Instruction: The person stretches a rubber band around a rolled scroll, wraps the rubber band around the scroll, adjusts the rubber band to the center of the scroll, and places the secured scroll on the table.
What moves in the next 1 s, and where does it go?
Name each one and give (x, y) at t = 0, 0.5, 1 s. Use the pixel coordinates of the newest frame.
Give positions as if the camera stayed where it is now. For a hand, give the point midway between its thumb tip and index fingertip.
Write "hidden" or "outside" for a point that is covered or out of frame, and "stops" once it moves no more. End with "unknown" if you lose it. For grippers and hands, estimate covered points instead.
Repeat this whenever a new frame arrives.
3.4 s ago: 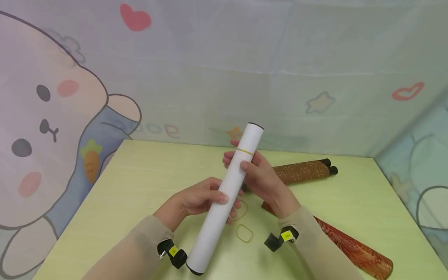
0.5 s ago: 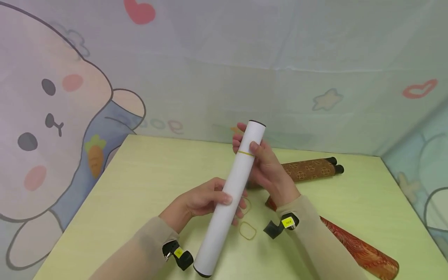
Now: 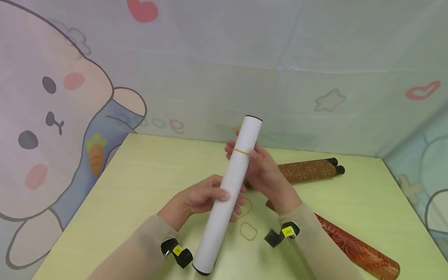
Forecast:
right hand: (239, 141) (234, 144) (243, 131)

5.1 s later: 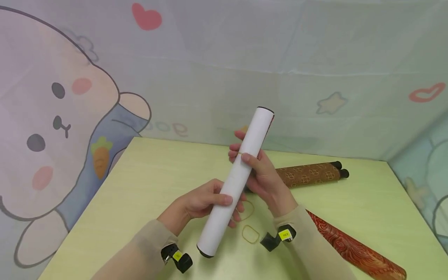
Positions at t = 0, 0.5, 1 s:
right hand: (235, 144) (240, 136) (240, 135)

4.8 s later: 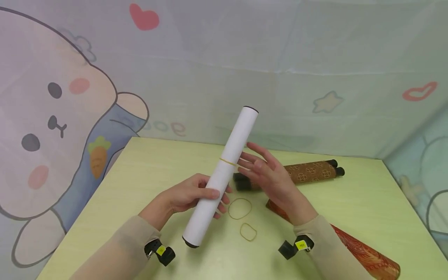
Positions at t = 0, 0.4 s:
white rolled scroll: (222, 174) (210, 174)
doubled yellow rubber band: (227, 162) (216, 164)
left hand: (224, 192) (207, 191)

